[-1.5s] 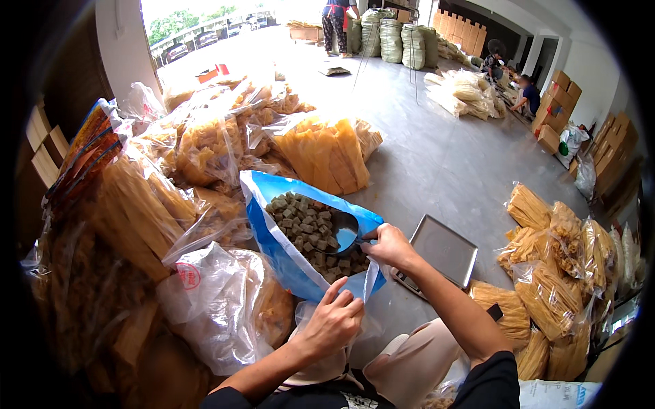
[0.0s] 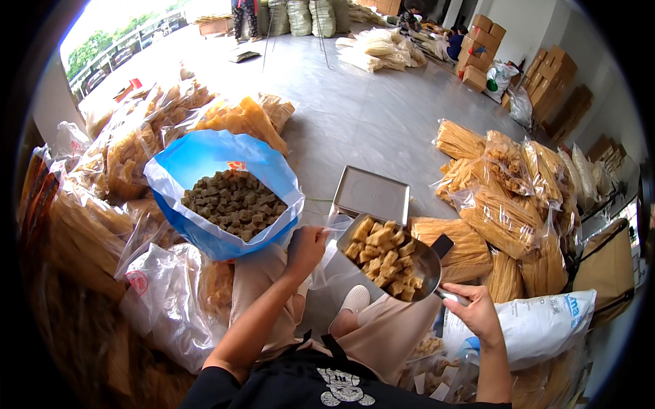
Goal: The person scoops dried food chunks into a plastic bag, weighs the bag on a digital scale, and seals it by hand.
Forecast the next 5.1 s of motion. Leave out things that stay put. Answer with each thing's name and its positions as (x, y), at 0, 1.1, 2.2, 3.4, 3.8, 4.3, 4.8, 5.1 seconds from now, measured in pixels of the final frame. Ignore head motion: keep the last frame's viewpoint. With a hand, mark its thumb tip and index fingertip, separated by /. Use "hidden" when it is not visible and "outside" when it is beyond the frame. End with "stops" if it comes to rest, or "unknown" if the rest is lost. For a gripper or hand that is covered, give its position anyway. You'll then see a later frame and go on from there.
metal scoop: (397, 262) (372, 268) (379, 194) (417, 240) (427, 242) (419, 247) (413, 249) (410, 251)
small clear zip bag: (336, 261) (351, 254) (366, 205) (349, 210) (362, 194) (373, 198) stops
left hand: (329, 232)/(326, 237) (346, 255)/(346, 249) (358, 218)/(361, 213) (346, 220)/(343, 223) (366, 206)/(365, 207) (369, 212)/(368, 215) (366, 216)/(360, 221) (354, 219)/(342, 225)
right hand: (444, 302)/(443, 286) (398, 292)/(400, 281) (395, 207)/(394, 200) (435, 269)/(441, 259) (438, 271)/(444, 264) (433, 273)/(439, 267) (430, 275)/(435, 268) (429, 275)/(434, 270)

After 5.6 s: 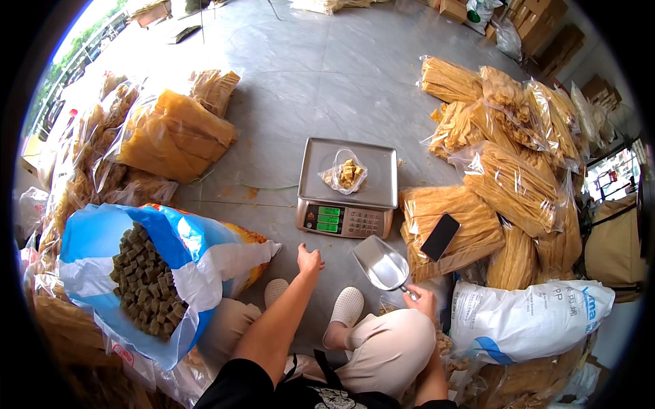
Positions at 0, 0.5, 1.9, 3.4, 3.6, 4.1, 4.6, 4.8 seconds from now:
metal scoop: (382, 264) (374, 286) (376, 281) stops
small clear zip bag: (346, 173) (346, 173) (340, 201) (343, 329) (329, 328) (306, 343) (298, 353) (313, 345)
left hand: (316, 252)/(303, 244) (316, 262)/(316, 255) (313, 269)/(295, 243) (287, 341)/(286, 341) (276, 341)/(275, 344) (295, 350)/(293, 350) (282, 356)/(281, 361) (257, 348)/(255, 354)
right hand: (404, 295)/(409, 286) (384, 331)/(387, 326) (370, 199)/(367, 196) (413, 313)/(407, 311) (411, 309)/(402, 309) (310, 351)/(308, 337) (313, 363)/(316, 357) (360, 349)/(365, 347)

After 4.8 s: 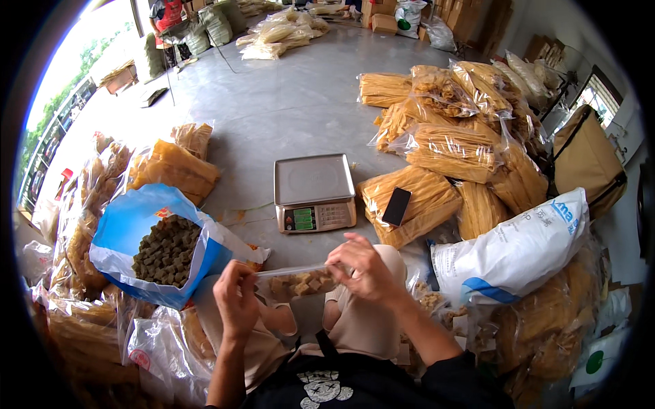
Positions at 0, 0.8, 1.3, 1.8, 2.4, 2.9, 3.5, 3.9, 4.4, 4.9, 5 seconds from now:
small clear zip bag: (298, 283) (451, 305) (393, 308) (378, 310) (382, 285) (379, 296) (380, 302) hidden hidden hidden hidden
small clear zip bag: hidden hidden hidden hidden hidden hidden (401, 273) (404, 270) (425, 217) (305, 276) (297, 281)
left hand: (251, 277)/(249, 277) (344, 271)/(345, 269) (312, 269)/(313, 269) (301, 286)/(300, 287) (309, 286)/(310, 287) (291, 293)/(289, 295) (301, 290)/(300, 291) (316, 289)/(313, 289) (313, 284)/(314, 281) (285, 277)/(298, 279) (284, 281)/(299, 284)
right hand: (331, 269)/(334, 265) (498, 286)/(494, 289) (412, 290)/(411, 282) (387, 291)/(389, 292) (385, 296)/(397, 275) (393, 309)/(389, 299) (397, 282)/(404, 282) (405, 282)/(408, 285) (414, 238)/(416, 233) (294, 297)/(293, 287) (295, 300)/(295, 292)

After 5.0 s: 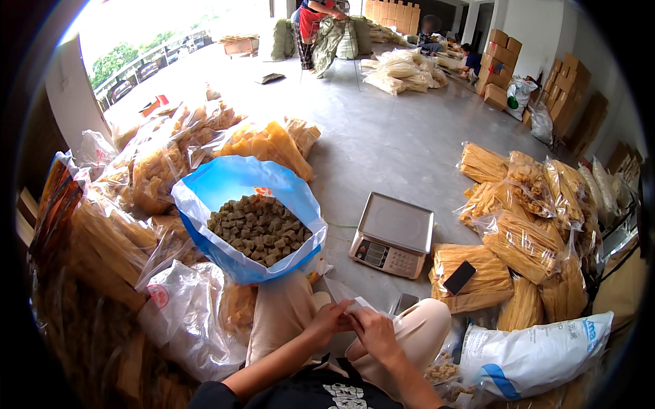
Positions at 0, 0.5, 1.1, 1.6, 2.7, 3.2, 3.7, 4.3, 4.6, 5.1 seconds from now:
metal scoop: (405, 304) (405, 304) (405, 304) (405, 304) (415, 285) (272, 219) (284, 242) (272, 246) (271, 245) (257, 229)
small clear zip bag: (358, 305) (335, 304) (343, 322) (365, 308) (345, 311) (320, 310) (328, 314) (328, 320) (328, 324) (334, 319)
left hand: (347, 300)/(355, 308) (348, 315)/(356, 320) (341, 314)/(347, 316) (331, 300)/(335, 296) (320, 310)/(325, 298) (300, 306)/(302, 297) (307, 304)/(308, 298) (311, 309)/(313, 301) (312, 308)/(312, 301) (313, 314)/(317, 301)
right hand: (350, 320)/(353, 314) (353, 321)/(355, 321) (360, 317)/(363, 319) (413, 312)/(411, 315) (409, 329)/(414, 329) (346, 243)/(335, 215) (316, 237)/(316, 230) (285, 260)/(292, 259) (282, 261)/(286, 254) (288, 258)/(291, 244)

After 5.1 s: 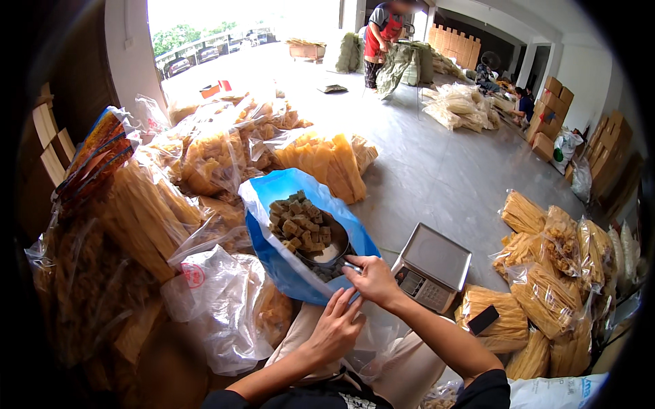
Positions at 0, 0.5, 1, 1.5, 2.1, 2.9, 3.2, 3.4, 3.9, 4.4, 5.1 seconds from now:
metal scoop: (315, 235) (340, 240) (441, 292) (420, 335) (419, 335) (415, 344) (419, 344) (421, 340) (435, 314) (451, 265) (444, 257)
small clear zip bag: (375, 335) (384, 356) (398, 326) (396, 299) (405, 302) (408, 316) (406, 327) (405, 327) (422, 310) (438, 267) (420, 262)
left hand: (355, 327)/(363, 316) (376, 349)/(377, 335) (389, 301)/(390, 298) (394, 285)/(393, 284) (393, 295)/(396, 290) (404, 327)/(406, 319) (400, 333)/(402, 324) (398, 328)/(395, 327) (410, 312)/(406, 312) (424, 273)/(427, 271) (413, 278)/(411, 274)
right hand: (344, 270)/(348, 257) (379, 285)/(380, 270) (476, 345)/(478, 328) (448, 378)/(451, 367) (440, 375)/(444, 365) (430, 371)/(433, 362) (439, 363)/(442, 364) (438, 359)/(443, 361) (454, 324)/(455, 323) (468, 279)/(466, 278) (457, 281)/(460, 272)

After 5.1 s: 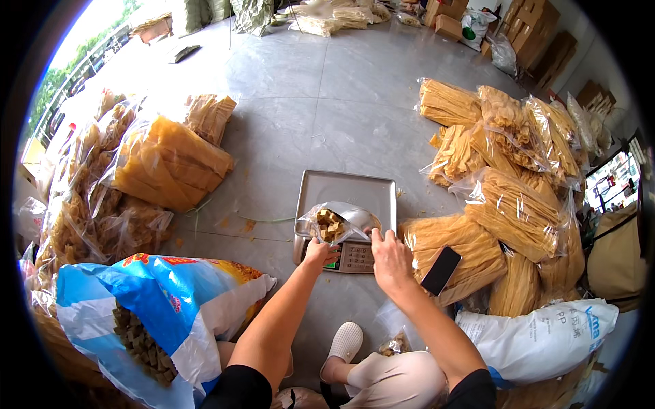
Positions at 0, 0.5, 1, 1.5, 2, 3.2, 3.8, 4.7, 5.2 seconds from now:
metal scoop: (350, 220) (401, 262) (391, 301) (381, 318) (376, 318) (377, 328) stops
small clear zip bag: (327, 224) (328, 227) (340, 221) (340, 223) (340, 223) (363, 278) (381, 374) (326, 405) outside
left hand: (328, 246)/(325, 237) (327, 230)/(315, 221) (333, 239)/(320, 227) (335, 273)/(309, 272) (325, 317)/(301, 306) (323, 279)/(292, 257) (329, 358)/(335, 352) (316, 396)/(315, 395) (309, 400)/(307, 403)
right hand: (382, 250)/(381, 236) (434, 302)/(437, 286) (415, 337)/(419, 325) (397, 351)/(402, 341) (385, 351)/(390, 346) (385, 271)/(381, 262) (442, 361)/(438, 352) (336, 403)/(332, 388) (325, 404)/(323, 397)

